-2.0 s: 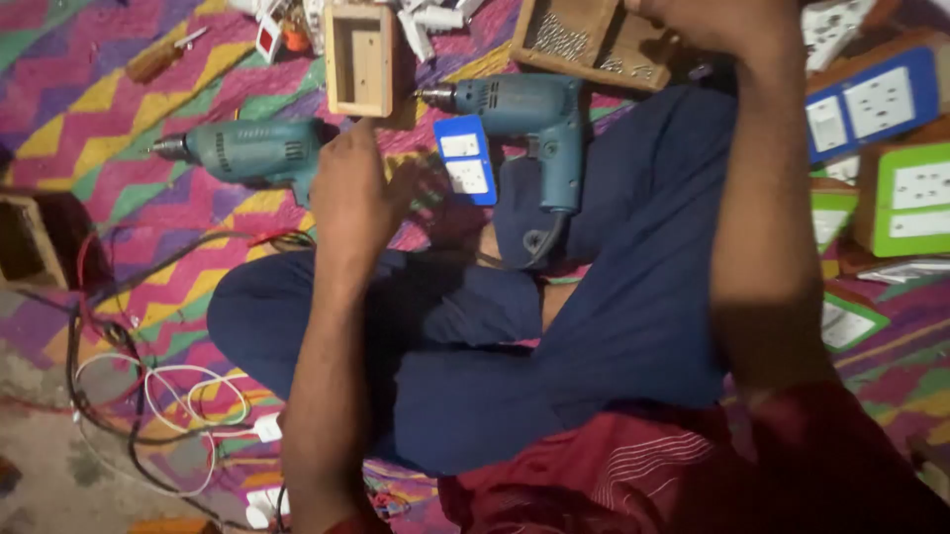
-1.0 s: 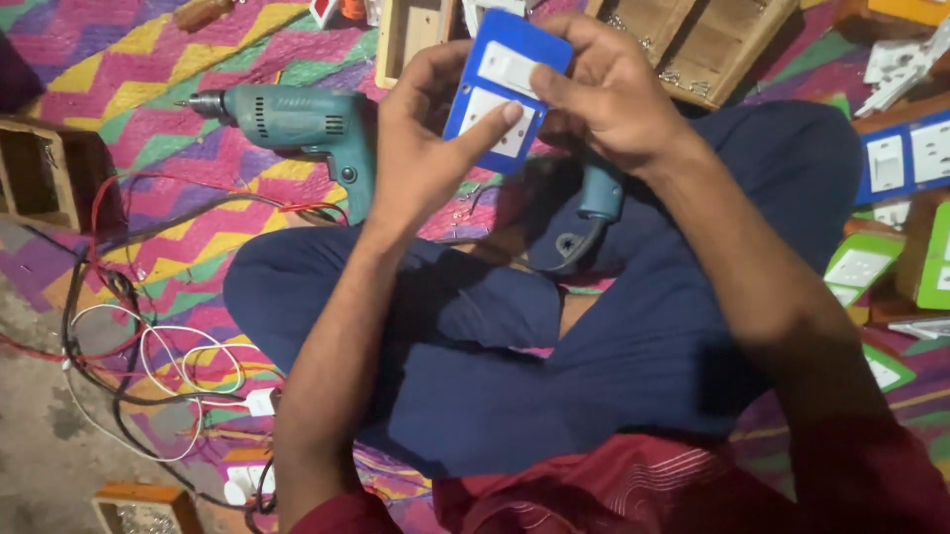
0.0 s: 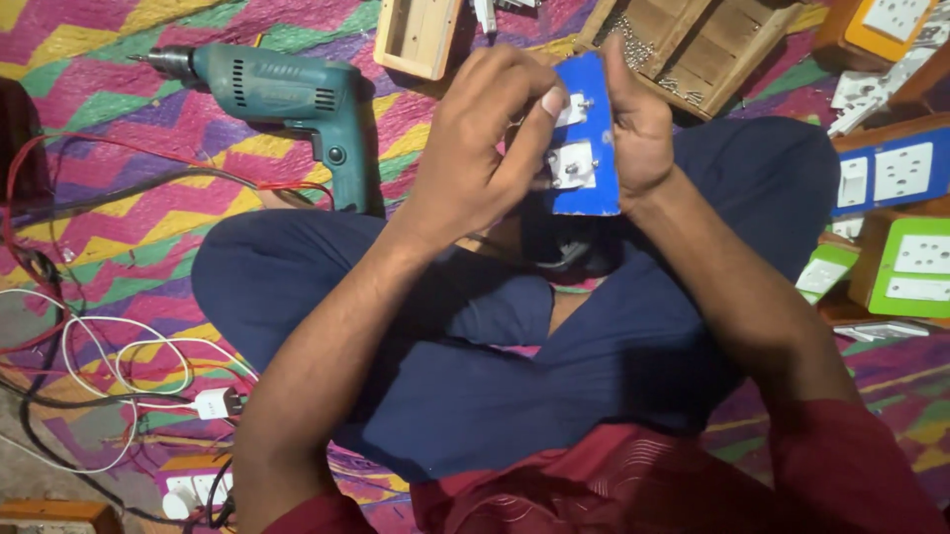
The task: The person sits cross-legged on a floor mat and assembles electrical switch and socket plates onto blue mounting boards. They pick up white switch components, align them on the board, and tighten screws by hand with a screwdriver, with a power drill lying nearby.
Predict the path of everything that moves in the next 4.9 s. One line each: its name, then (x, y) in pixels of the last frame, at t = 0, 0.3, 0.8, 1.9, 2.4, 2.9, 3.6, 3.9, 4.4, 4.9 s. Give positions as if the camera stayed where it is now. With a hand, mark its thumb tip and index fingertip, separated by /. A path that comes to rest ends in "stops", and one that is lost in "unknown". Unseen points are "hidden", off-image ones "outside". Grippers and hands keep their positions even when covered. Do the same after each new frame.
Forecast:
small blue plate with white switch and socket: (580, 136) (598, 123) (602, 118) (602, 124) (576, 115) (561, 115) (573, 104) (560, 98) (558, 77) (557, 90)
left hand: (556, 102)/(553, 95) (543, 97)/(551, 79) (540, 120)/(558, 92) (565, 166)/(565, 135) (566, 143)/(566, 117) (554, 117)/(556, 94) (560, 120)/(566, 85) (553, 102)/(552, 61) (551, 92)/(549, 48) (541, 95)/(554, 51)
right hand: (624, 39)/(553, 96) (667, 24)/(556, 76) (671, 5)/(525, 49) (646, 11)/(547, 22) outside/(525, 30) (561, 114)/(543, 23) (577, 93)/outside (574, 69)/outside (567, 58)/outside (561, 82)/(554, 7)

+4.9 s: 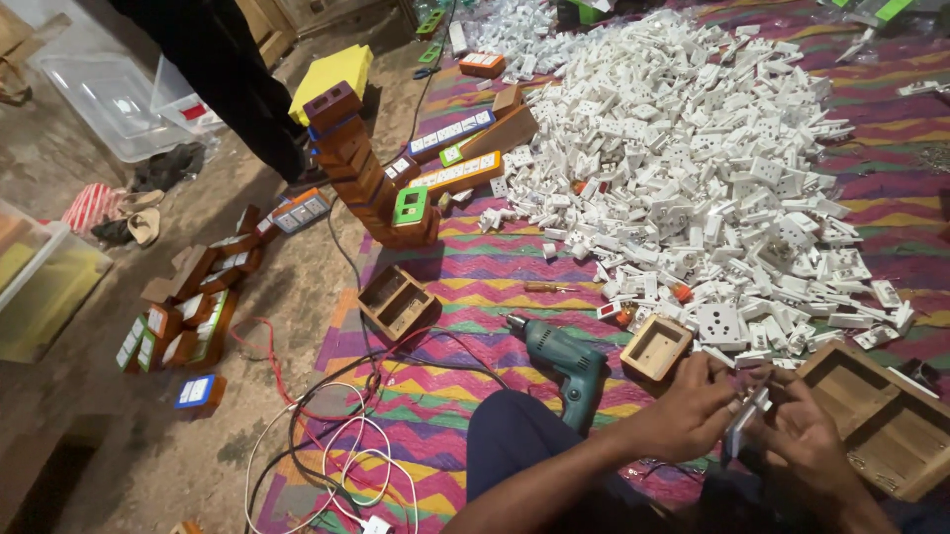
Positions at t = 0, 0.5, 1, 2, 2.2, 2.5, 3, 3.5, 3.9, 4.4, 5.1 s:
small blue plate with white switch and socket: (745, 420) (743, 418) (746, 423) (744, 424) (743, 425) (742, 422) (726, 440) (710, 437) (713, 437) (719, 446) (725, 445)
left hand: (731, 415)/(745, 393) (735, 409)/(734, 400) (733, 423)/(734, 406) (740, 418)/(744, 400) (735, 423)/(743, 398) (734, 413)/(734, 402) (731, 418)/(733, 414) (721, 422)/(723, 422) (720, 423)/(727, 425) stops
right hand: (750, 422)/(750, 378) (751, 412)/(747, 375) (760, 420)/(741, 376) (756, 426)/(748, 382) (754, 425)/(747, 382) (755, 424)/(748, 384) (748, 438)/(747, 411) (735, 443)/(733, 425) (732, 443)/(731, 422) (741, 447)/(738, 424) (739, 446)/(747, 426)

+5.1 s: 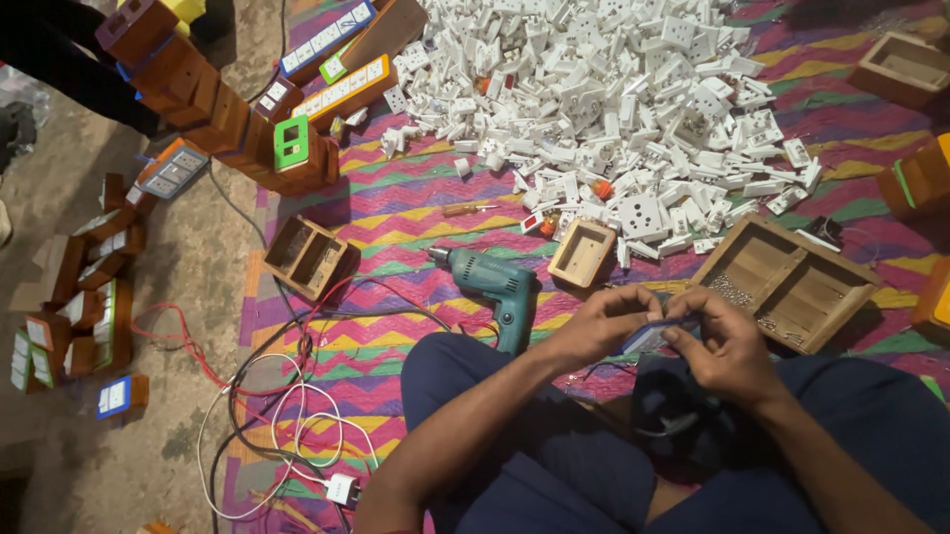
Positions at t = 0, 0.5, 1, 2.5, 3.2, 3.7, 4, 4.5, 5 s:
small blue plate with white switch and socket: (653, 337) (645, 343) (648, 313) (652, 312) (638, 280) (675, 270) (675, 266) (676, 290) (682, 291)
left hand: (650, 320)/(656, 320) (652, 317)/(654, 321) (643, 308)/(632, 267) (640, 333)/(658, 295) (643, 304)/(630, 311) (658, 280)/(650, 272) (642, 257)/(636, 259) (650, 269)/(634, 263) (662, 290)/(661, 282)
right hand: (666, 335)/(671, 316) (660, 339)/(665, 320) (676, 309)/(678, 292) (673, 318)/(664, 322) (647, 314)/(652, 296) (671, 273)/(671, 277) (680, 255)/(695, 238) (688, 266)/(671, 259) (706, 261)/(680, 253)

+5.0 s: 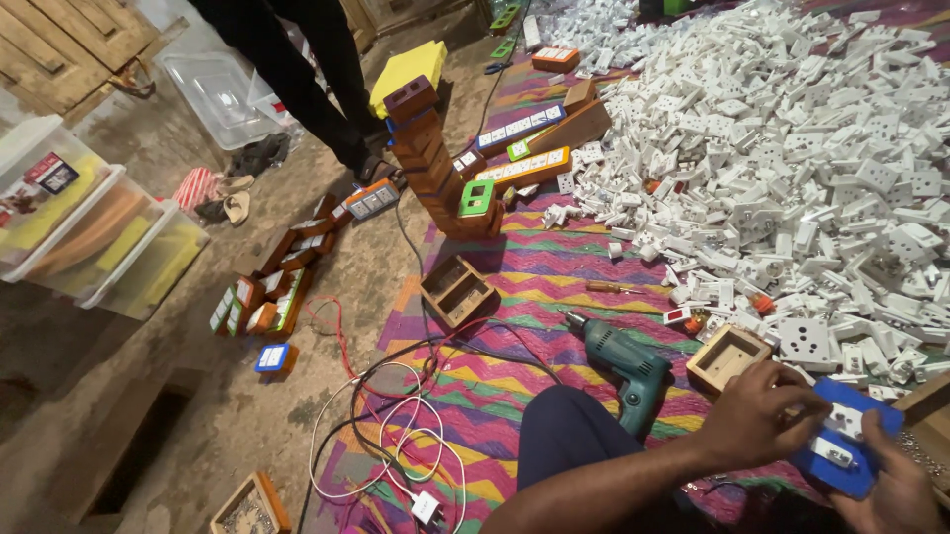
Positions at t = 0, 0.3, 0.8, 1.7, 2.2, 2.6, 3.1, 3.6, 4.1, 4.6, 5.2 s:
small blue plate with white switch and socket: (843, 438) (842, 442) (845, 449) (861, 450) (856, 447) (854, 449) (853, 455) (856, 459) (851, 444) (867, 446) (865, 448)
left hand: (819, 425)/(818, 416) (820, 425)/(814, 416) (820, 432)/(819, 418) (838, 445)/(839, 430) (827, 434)/(833, 422) (825, 434)/(814, 428) (828, 444)/(814, 433) (830, 440)/(809, 430) (827, 424)/(819, 432) (838, 428)/(831, 432) (841, 436)/(836, 437)
right hand: (880, 414)/(844, 397) (877, 418)/(834, 407) (878, 421)/(831, 416) (903, 423)/(855, 415) (888, 413)/(842, 409) (883, 413)/(836, 411) (874, 409)/(826, 408) (871, 415)/(820, 415) (839, 456)/(851, 436) (843, 448)/(851, 436) (857, 447)/(865, 422)

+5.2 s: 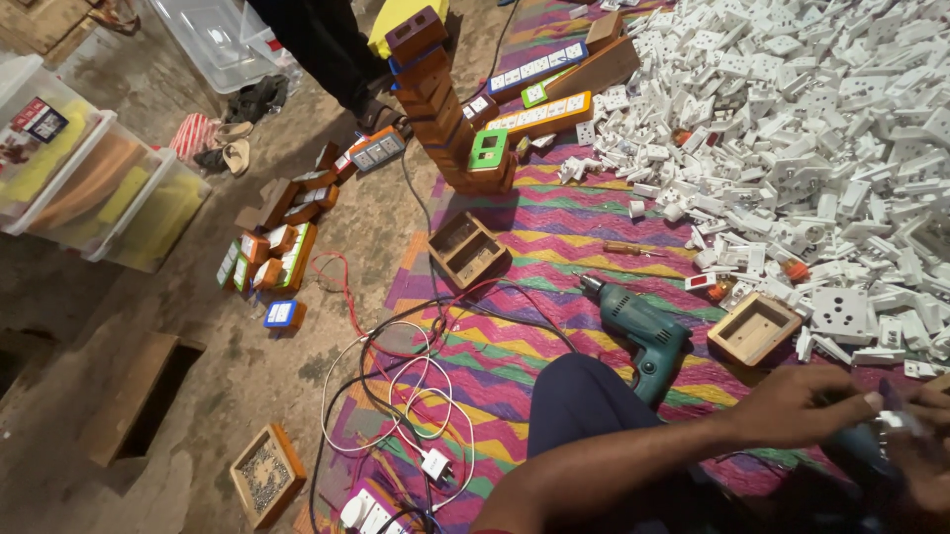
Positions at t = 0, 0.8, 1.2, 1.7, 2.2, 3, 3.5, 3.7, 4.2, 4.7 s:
small blue plate with white switch and socket: (891, 423) (880, 431) (865, 421) (851, 406) (850, 394) (841, 398) (858, 414) (860, 417) (864, 430) (877, 436)
left hand: (868, 412)/(861, 411) (855, 417)/(835, 400) (840, 394)/(824, 401) (840, 380)/(843, 386) (846, 371)/(849, 383) (849, 368)/(854, 377) (855, 385)/(857, 386) (849, 388)/(856, 388) (857, 389)/(877, 396) (875, 397)/(884, 408)
right hand: (881, 420)/(891, 395) (902, 407)/(866, 390) (896, 405)/(855, 408) (852, 427)/(860, 391) (842, 436)/(844, 380) (860, 382)/(852, 363) (865, 384)/(852, 375) (862, 390)/(863, 388) (842, 444)/(839, 392) (851, 392)/(857, 382)

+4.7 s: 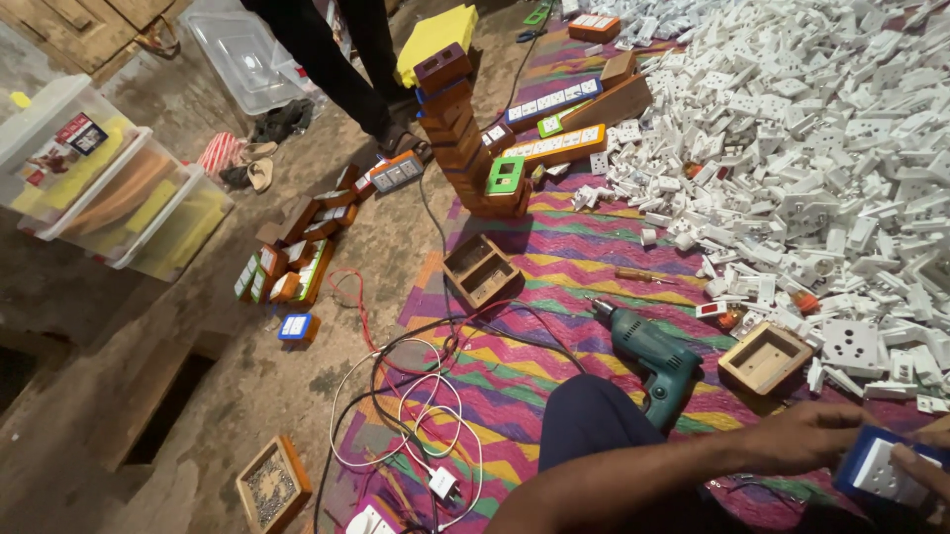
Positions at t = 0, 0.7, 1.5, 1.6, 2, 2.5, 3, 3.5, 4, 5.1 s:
small blue plate with white switch and socket: (891, 473) (887, 474) (891, 474) (885, 471) (876, 473) (874, 470) (861, 456) (846, 434) (829, 450) (800, 485)
left hand: (887, 432)/(897, 444) (874, 432)/(889, 443) (865, 453)/(897, 438) (876, 454)/(897, 445) (878, 441)/(888, 447) (870, 437)/(889, 441) (872, 408)/(898, 423) (847, 425)/(850, 414) (816, 414)/(829, 413) (801, 455)/(811, 480)
right hand: (863, 428)/(870, 418) (869, 429)/(877, 426) (877, 441)/(877, 438) (870, 435)/(879, 420) (865, 458)/(873, 439) (860, 491)/(869, 445) (878, 449)/(901, 435) (894, 450)/(898, 442) (887, 477)/(877, 454) (845, 483)/(861, 480)

